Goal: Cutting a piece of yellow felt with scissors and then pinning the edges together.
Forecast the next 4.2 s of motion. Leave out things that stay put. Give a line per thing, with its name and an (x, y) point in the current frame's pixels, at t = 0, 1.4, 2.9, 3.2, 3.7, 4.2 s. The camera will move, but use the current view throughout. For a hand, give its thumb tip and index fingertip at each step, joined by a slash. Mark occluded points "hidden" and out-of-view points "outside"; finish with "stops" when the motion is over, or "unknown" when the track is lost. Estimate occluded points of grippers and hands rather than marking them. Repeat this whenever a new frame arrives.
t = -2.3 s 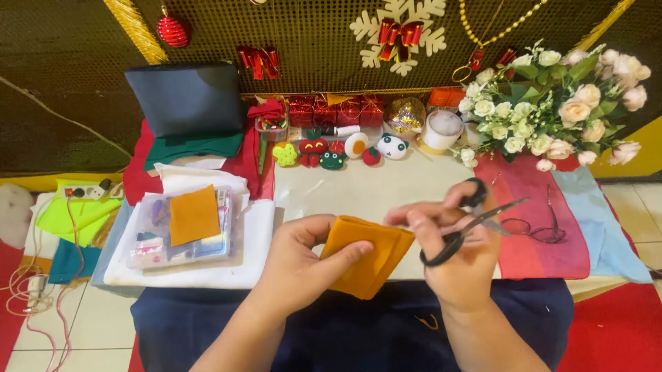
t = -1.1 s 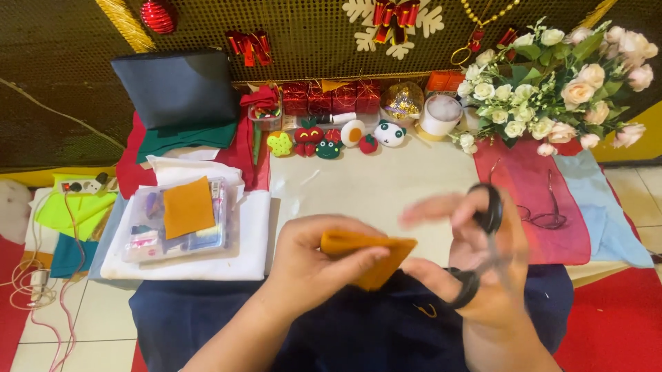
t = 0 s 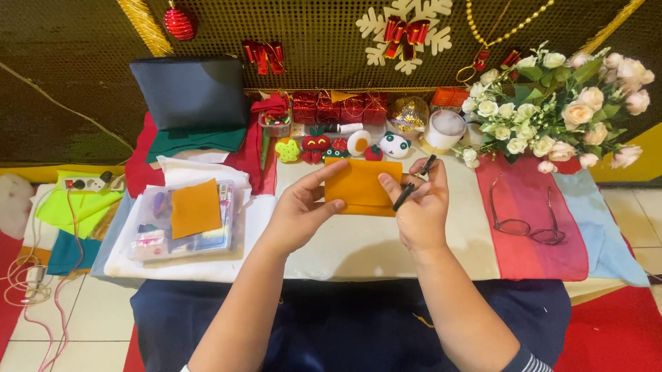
folded yellow felt piece: (363, 187) (364, 176) (336, 160) (242, 129) (81, 158) (52, 142)
black-handled scissors: (417, 180) (417, 177) (390, 178) (395, 187) (546, 237) (568, 240)
left hand: (347, 206)/(344, 163) (343, 191)/(322, 157) (311, 173)/(331, 154) (202, 112)/(236, 103) (59, 161)/(73, 131) (38, 140)/(51, 115)
right hand: (382, 174)/(412, 169) (375, 180)/(410, 163) (357, 161)/(385, 168) (367, 175)/(389, 174) (512, 227)/(510, 230) (537, 226)/(535, 231)

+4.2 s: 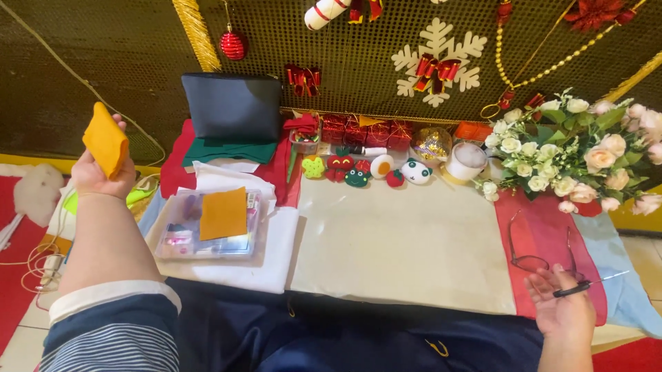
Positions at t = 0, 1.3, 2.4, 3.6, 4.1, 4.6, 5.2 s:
folded yellow felt piece: (106, 141) (348, 251) (366, 223) (371, 234) (369, 234) (391, 245) (408, 272)
black-handled scissors: (588, 284) (469, 242) (449, 306) (427, 293) (425, 293) (475, 282) (471, 272)
left hand: (94, 138)/(109, 117) (349, 259)/(369, 208) (395, 267)/(395, 235) (403, 274)/(405, 248) (401, 273)/(403, 248) (401, 284)/(406, 234) (408, 308)/(426, 256)
right hand: (556, 266)/(554, 271) (430, 268)/(442, 234) (409, 319)/(425, 307) (397, 297)/(436, 310) (395, 295)/(439, 310) (448, 306)/(474, 308) (455, 300)/(502, 297)

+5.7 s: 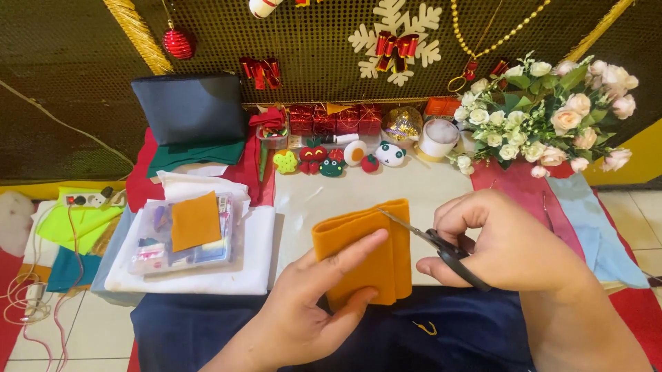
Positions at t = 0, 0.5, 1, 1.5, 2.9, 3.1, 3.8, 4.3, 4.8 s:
folded yellow felt piece: (364, 253) (356, 239) (330, 217) (343, 207) (364, 239) (357, 230) (362, 291) (370, 305) (374, 306)
black-handled scissors: (432, 242) (440, 256) (453, 229) (449, 207) (489, 252) (453, 225) (447, 279) (458, 292) (441, 289)
left hand: (369, 290)/(380, 233) (370, 280)/(357, 214) (342, 243)/(302, 198) (366, 244)/(367, 212) (343, 284)/(329, 250) (349, 256)/(328, 204) (384, 299)/(373, 281) (402, 282)/(395, 278) (398, 288)/(392, 282)
right hand: (420, 267)/(472, 259) (394, 289)/(422, 231) (389, 243)/(428, 214) (392, 219)/(427, 191) (410, 260)/(454, 232) (396, 240)/(427, 214) (397, 284)/(413, 255) (405, 298)/(426, 266) (446, 297)/(472, 285)

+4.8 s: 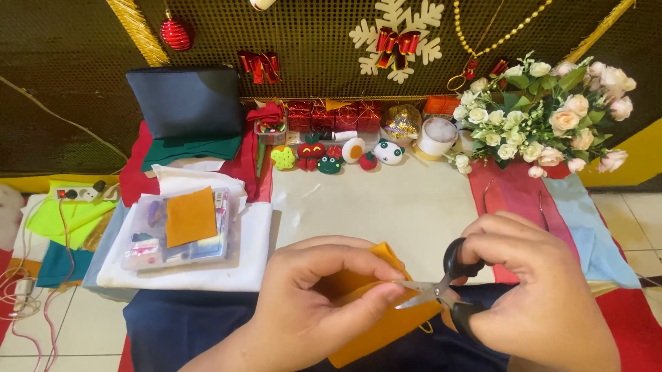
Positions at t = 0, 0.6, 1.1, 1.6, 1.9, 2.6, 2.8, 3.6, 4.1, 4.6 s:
black-handled scissors: (443, 289) (435, 285) (437, 284) (469, 275) (453, 277) (445, 278) (445, 279) (448, 280) (447, 279) (515, 243)
right hand: (447, 298)/(474, 285) (444, 297)/(464, 287) (449, 286)/(475, 285) (485, 282)/(508, 269) (476, 283)/(499, 271) (497, 287)/(491, 268) (492, 283)/(493, 271) (497, 287)/(496, 271) (493, 284)/(491, 266) (453, 303)/(454, 242)

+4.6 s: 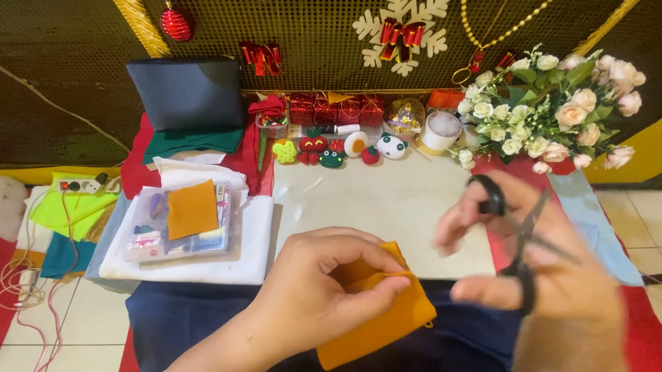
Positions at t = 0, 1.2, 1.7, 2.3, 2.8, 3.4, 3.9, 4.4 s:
folded yellow felt piece: (374, 307) (371, 242) (373, 269) (370, 273) (369, 274) (369, 275) (361, 274) (365, 280)
black-handled scissors: (519, 238) (490, 278) (419, 273) (417, 276) (415, 276) (415, 274) (445, 271) (430, 276)
left hand: (401, 281)/(396, 276) (360, 242)/(350, 215) (380, 275)/(378, 257) (376, 275)/(377, 262) (376, 275)/(375, 261) (375, 275)/(374, 261) (372, 272)/(369, 266) (373, 288)/(373, 274)
right hand: (455, 299)/(457, 237) (421, 283)/(437, 253) (405, 286)/(447, 271) (413, 291)/(443, 279) (413, 295)/(443, 277) (411, 286)/(449, 282) (455, 287)/(480, 278) (446, 290)/(465, 278)

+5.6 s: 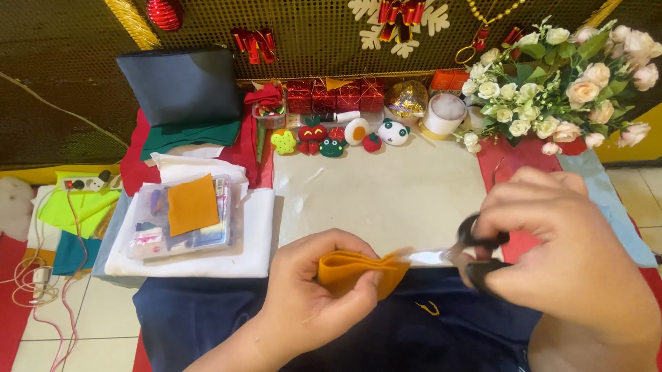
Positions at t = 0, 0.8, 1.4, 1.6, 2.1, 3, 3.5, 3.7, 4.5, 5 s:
folded yellow felt piece: (362, 274) (383, 265) (386, 240) (380, 223) (379, 217) (368, 216) (350, 208) stops
black-handled scissors: (460, 254) (453, 237) (477, 222) (484, 219) (478, 211) (448, 206) (383, 201) (396, 200) (408, 192) (416, 194)
left hand: (375, 275)/(372, 266) (369, 233)/(351, 200) (343, 222)/(321, 190) (336, 219)/(309, 185) (345, 220)/(325, 185) (347, 221)/(323, 160) (335, 222)/(313, 177) (352, 226)/(348, 193) (386, 250)/(365, 198) (362, 236)/(322, 191)
right hand: (466, 262)/(492, 264) (399, 263)/(429, 223) (412, 260)/(444, 213) (416, 237)/(458, 204) (411, 226)/(456, 196) (401, 227)/(431, 199) (375, 213)/(389, 194) (380, 210)/(400, 193) (424, 209)/(429, 188) (368, 211)/(359, 182)

